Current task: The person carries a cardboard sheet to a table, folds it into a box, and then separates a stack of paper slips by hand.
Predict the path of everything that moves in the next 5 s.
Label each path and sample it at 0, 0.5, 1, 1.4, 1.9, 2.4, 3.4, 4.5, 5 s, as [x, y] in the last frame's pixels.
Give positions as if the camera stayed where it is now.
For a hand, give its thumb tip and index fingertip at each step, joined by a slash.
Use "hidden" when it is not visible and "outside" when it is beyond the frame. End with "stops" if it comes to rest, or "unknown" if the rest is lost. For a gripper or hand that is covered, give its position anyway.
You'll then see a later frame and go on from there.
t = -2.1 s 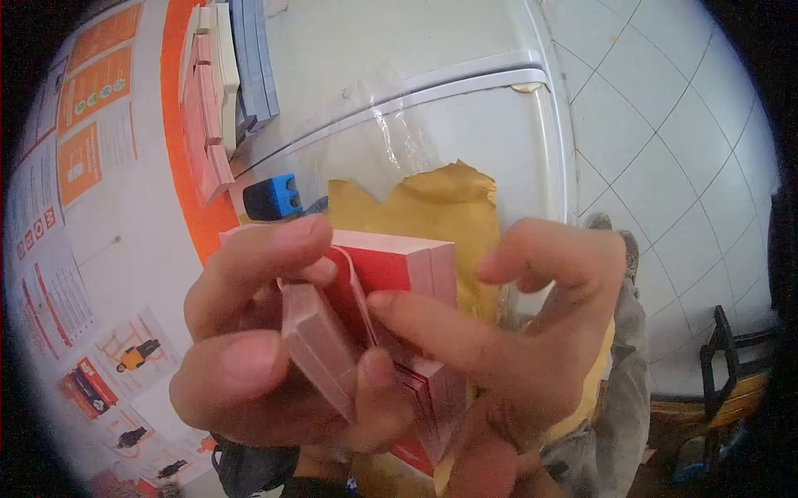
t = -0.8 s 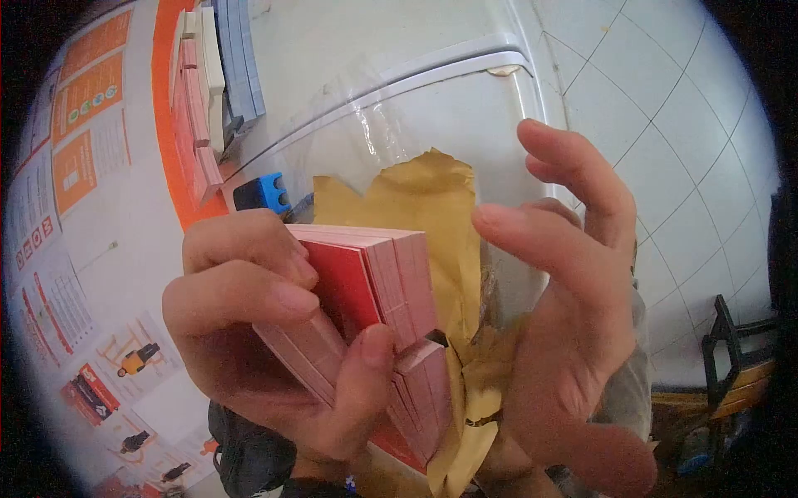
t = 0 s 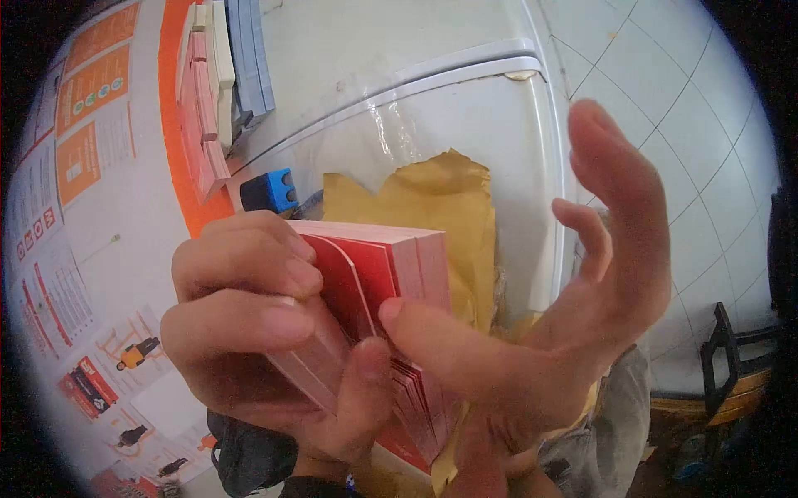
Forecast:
stack of red paper slips: [359, 296] [336, 321] [334, 329] [397, 386] [404, 325] [373, 260] [404, 350] [399, 345] [382, 268]
left hand: [407, 338]/[272, 320] [405, 367]/[266, 312] [371, 362]/[270, 243] [438, 440]/[328, 346] [403, 314]/[322, 340] [353, 269]/[267, 242] [408, 322]/[357, 325] [431, 341]/[340, 332] [351, 290]/[293, 223]
right hand: [406, 292]/[410, 262] [416, 270]/[438, 200] [422, 296]/[452, 191] [362, 241]/[384, 121] unknown

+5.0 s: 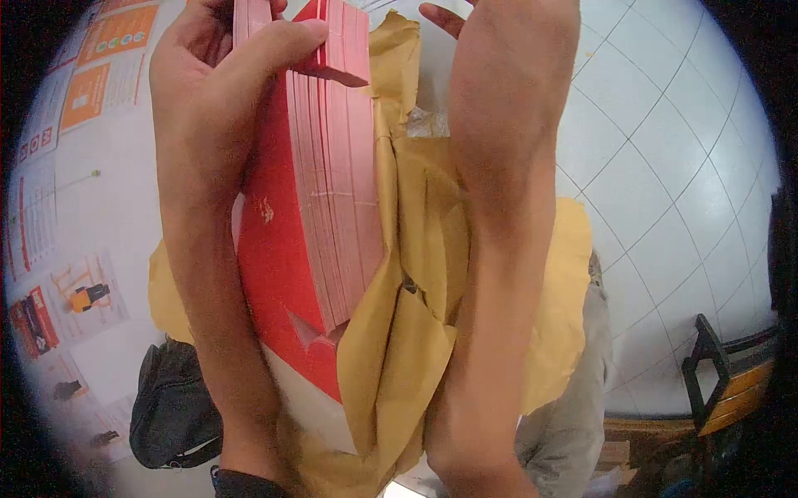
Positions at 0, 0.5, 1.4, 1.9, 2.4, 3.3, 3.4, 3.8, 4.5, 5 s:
stack of red paper slips: [318, 37] [314, 38] [310, 39] [309, 37] [322, 41] [302, 36] [304, 34] [307, 36] [302, 26] [305, 34]
left hand: [291, 23]/outside [287, 24]/outside [312, 19]/outside [287, 20]/outside [331, 4]/outside [313, 35]/outside stops

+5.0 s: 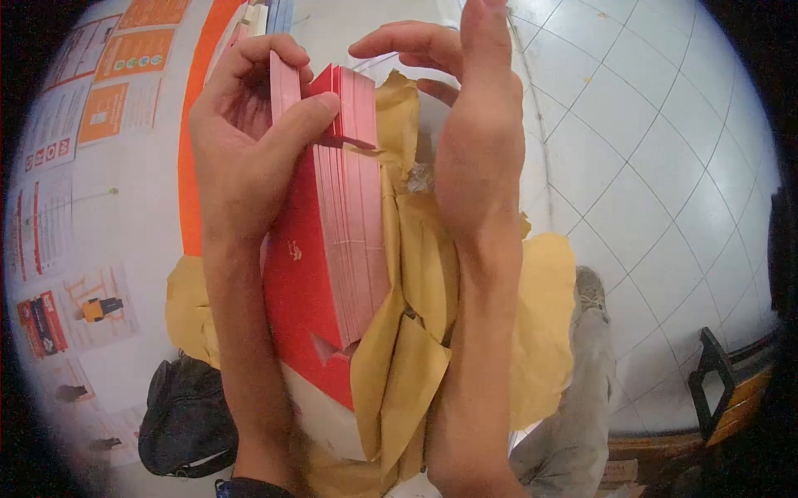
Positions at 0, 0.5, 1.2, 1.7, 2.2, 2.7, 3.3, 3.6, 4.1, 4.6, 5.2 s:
left hand: [328, 100]/[304, 53] [320, 90]/[306, 45] [320, 84]/[298, 53] [325, 95]/[289, 62] [328, 98]/[289, 61] [315, 90]/[304, 59] [329, 97]/[291, 58] [355, 102]/[289, 68] [351, 107]/[280, 75] [349, 121]/[284, 82] [340, 111]/[283, 81]
right hand: outside/[351, 36] outside/[356, 31] outside/[365, 24] outside/[380, 20] outside/[400, 18] outside/[383, 2] [619, 51]/[403, 28] [646, 99]/[454, 26] [623, 78]/[434, 40] [612, 87]/[422, 48] [614, 87]/[426, 44]

